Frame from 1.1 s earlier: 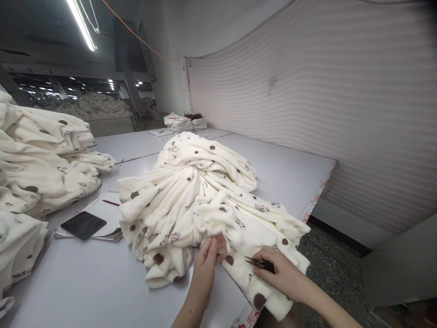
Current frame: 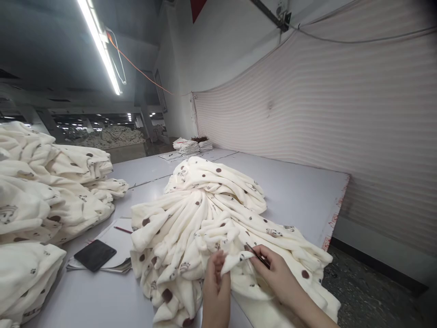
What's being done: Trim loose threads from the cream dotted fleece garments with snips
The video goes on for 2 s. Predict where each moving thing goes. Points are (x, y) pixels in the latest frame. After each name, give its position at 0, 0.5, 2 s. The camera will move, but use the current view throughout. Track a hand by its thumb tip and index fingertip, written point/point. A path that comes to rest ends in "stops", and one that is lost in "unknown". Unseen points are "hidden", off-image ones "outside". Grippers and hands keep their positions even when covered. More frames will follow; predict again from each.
black thread snips: (259, 257) (253, 267) (294, 310)
cream dotted fleece garment: (246, 248) (245, 250) (259, 263)
left hand: (232, 267)/(229, 256) (225, 261)/(234, 251) (240, 258)/(243, 249)
right hand: (251, 256)/(250, 261) (248, 269)/(244, 261) (281, 312)/(274, 301)

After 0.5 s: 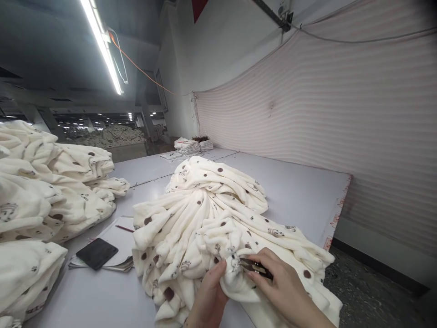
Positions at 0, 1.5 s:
black thread snips: (255, 267) (297, 310)
cream dotted fleece garment: (247, 250) (262, 263)
left hand: (227, 260)/(236, 250) (242, 258)/(245, 249)
right hand: (250, 269)/(246, 261) (283, 311)/(276, 301)

